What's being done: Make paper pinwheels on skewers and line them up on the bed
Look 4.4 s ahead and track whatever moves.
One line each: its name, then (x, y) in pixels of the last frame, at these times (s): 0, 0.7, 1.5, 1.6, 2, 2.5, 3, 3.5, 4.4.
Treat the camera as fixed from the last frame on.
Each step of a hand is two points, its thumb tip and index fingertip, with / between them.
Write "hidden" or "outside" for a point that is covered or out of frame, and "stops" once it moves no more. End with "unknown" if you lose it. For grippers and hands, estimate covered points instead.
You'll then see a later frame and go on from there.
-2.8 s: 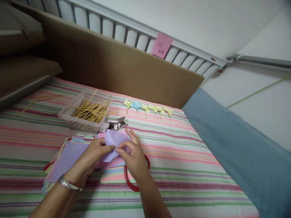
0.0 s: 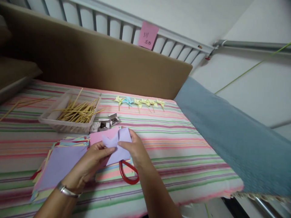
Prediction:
purple paper pinwheel: (117, 145) (114, 145) (98, 140) (100, 141) (105, 143) (108, 145) (108, 146) (112, 152) (115, 144)
left hand: (118, 148)/(118, 146) (116, 144)/(115, 144) (101, 138)/(99, 138) (102, 139)/(101, 137) (107, 142)/(107, 140) (111, 144)/(110, 142) (112, 146)/(112, 144) (112, 151)/(111, 148) (116, 144)/(116, 142)
right hand: (118, 143)/(120, 131) (115, 143)/(118, 130) (113, 149)/(107, 149) (113, 150)/(106, 150) (110, 150)/(108, 150) (111, 146)/(112, 147) (113, 146)/(113, 147) (119, 145)/(120, 131) (118, 143)/(120, 129)

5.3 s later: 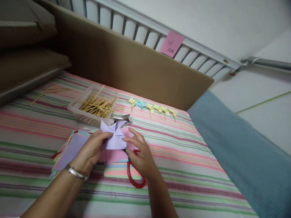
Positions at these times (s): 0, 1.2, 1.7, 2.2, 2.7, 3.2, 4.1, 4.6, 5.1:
purple paper pinwheel: (114, 134) (120, 140) (122, 141) (124, 140) (120, 139) (124, 144) (89, 120) (82, 123) (77, 121)
left hand: (117, 134)/(114, 133) (123, 140)/(123, 138) (127, 142)/(125, 144) (129, 145)/(124, 146) (125, 139)/(124, 138) (127, 142)/(127, 140) (94, 120)/(91, 118) (80, 118)/(85, 115) (75, 117)/(82, 114)
right hand: (129, 149)/(123, 139) (125, 144)/(123, 146) (126, 144)/(126, 147) (126, 144)/(126, 147) (127, 140)/(127, 138) (124, 144)/(124, 145) (127, 136)/(124, 136) (113, 123)/(115, 125) unknown

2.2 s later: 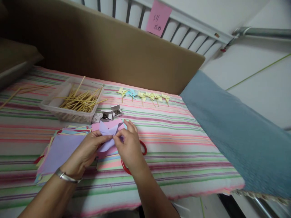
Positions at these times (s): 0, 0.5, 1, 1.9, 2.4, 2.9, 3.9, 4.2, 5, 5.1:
purple paper pinwheel: (111, 133) (107, 132) (112, 137) (62, 117) (52, 121) (45, 120) (19, 120) (17, 120) (80, 129) (88, 128)
small metal pin: hidden hidden hidden hidden hidden hidden (107, 142) (108, 142) (115, 134) (118, 131)
left hand: (116, 137)/(111, 139) (111, 132)/(111, 131) (114, 135)/(115, 132) (68, 116)/(65, 114) (45, 116)/(56, 111) (39, 115)/(52, 111) (25, 119)/(17, 121) (23, 118)/(20, 118) (83, 126)/(82, 125) (91, 126)/(90, 125)
right hand: (115, 136)/(115, 139) (114, 133)/(115, 131) (112, 136)/(113, 138) (115, 128)/(113, 129) (101, 117)/(104, 119) unknown

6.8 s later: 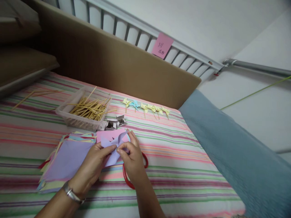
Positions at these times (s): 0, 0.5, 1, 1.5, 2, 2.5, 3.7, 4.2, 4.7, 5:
purple paper pinwheel: (115, 147) (116, 149) (117, 151) (117, 152) (117, 152) (118, 152) (64, 143) outside outside outside
wooden skewer: (23, 100) (23, 100) (23, 100) (23, 100) (23, 100) (23, 100) (23, 100) (23, 100) (34, 111) (45, 115)
left hand: (119, 144)/(120, 143) (120, 147)/(122, 142) (122, 150)/(121, 148) (123, 150)/(122, 149) (122, 151)/(123, 149) (123, 151)/(124, 147) (66, 147)/(68, 142) outside outside outside
right hand: (120, 150)/(117, 151) (120, 151)/(121, 152) (122, 151)/(124, 153) (122, 151)/(124, 153) (121, 152)/(124, 153) (122, 151)/(124, 150) (109, 143)/(111, 138) unknown

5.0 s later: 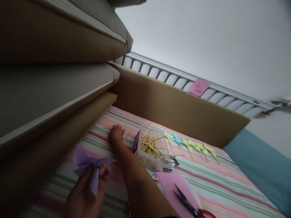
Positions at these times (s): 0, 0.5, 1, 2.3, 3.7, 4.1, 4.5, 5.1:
purple paper pinwheel: (92, 165) (91, 164) (88, 163) (101, 163) outside (221, 217) (217, 217) outside
wooden skewer: (106, 142) (112, 153) (119, 135) (123, 149) (207, 195) (205, 201) (203, 200) (202, 202)
left hand: (93, 167)/(92, 163) (93, 170)/(92, 166) (91, 169)/(90, 164) (104, 168)/(104, 167) outside (219, 212)/(227, 216) (212, 210)/(220, 213) (213, 210)/(220, 214)
right hand: (114, 130)/(113, 128) (120, 144)/(121, 141) (117, 141)/(120, 139) (122, 165)/(121, 157) (221, 204)/(216, 203) (220, 209)/(218, 210) (218, 208)/(214, 209) (217, 209)/(213, 210)

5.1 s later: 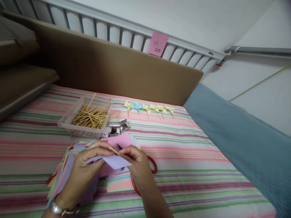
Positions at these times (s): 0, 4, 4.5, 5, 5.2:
purple paper pinwheel: (112, 160) (191, 112) (184, 109) stops
wooden skewer: (115, 151) (187, 121) (183, 114) stops
right hand: (116, 153)/(117, 155) (185, 123)/(186, 123) (179, 117)/(181, 118) (185, 125)/(186, 125) (186, 136)/(186, 135)

